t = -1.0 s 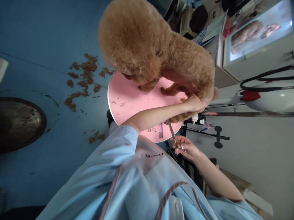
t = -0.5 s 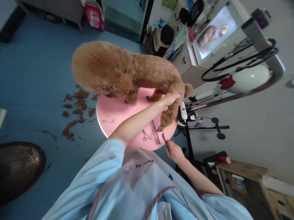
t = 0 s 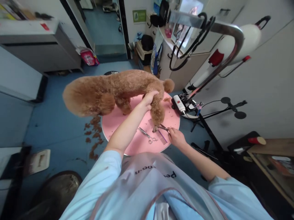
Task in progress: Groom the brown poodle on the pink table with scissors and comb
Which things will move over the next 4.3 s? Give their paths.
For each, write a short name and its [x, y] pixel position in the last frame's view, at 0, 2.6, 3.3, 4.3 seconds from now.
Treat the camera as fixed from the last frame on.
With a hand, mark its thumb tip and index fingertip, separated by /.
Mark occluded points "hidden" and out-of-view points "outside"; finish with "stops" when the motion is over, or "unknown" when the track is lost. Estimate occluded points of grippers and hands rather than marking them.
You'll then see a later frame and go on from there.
curved silver grooming scissors: [166, 129] [163, 131] [179, 123] [166, 136]
purple grooming comb: [161, 136] [159, 121] [173, 116] [170, 131]
right hand: [170, 134]/[167, 129] [157, 129]/[155, 131] [175, 126]/[171, 127] [160, 139]/[161, 139]

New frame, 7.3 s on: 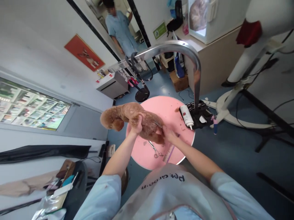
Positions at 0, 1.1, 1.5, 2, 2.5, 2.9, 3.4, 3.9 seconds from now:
curved silver grooming scissors: [160, 126] [161, 126] [158, 124] [170, 150] [170, 152] [169, 154] [139, 160] hidden
purple grooming comb: [169, 153] [169, 153] [169, 153] [169, 153] [173, 147] [178, 138] [149, 149] [181, 167]
right hand: [163, 134]/[163, 131] [166, 133]/[165, 131] [166, 132]/[164, 129] [173, 145]/[170, 144] unknown

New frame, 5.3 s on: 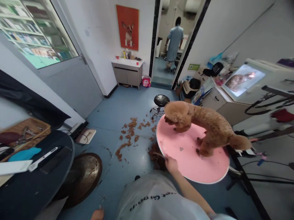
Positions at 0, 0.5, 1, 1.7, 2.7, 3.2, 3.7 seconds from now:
straight silver grooming scissors: hidden hidden hidden [85, 157] [2, 175] hidden hidden
purple grooming comb: [160, 155] [157, 154] [146, 140] [100, 156] hidden hidden hidden
right hand: [169, 164]/[168, 159] [166, 157]/[166, 154] [149, 148]/[147, 148] [90, 157]/[95, 160] unknown

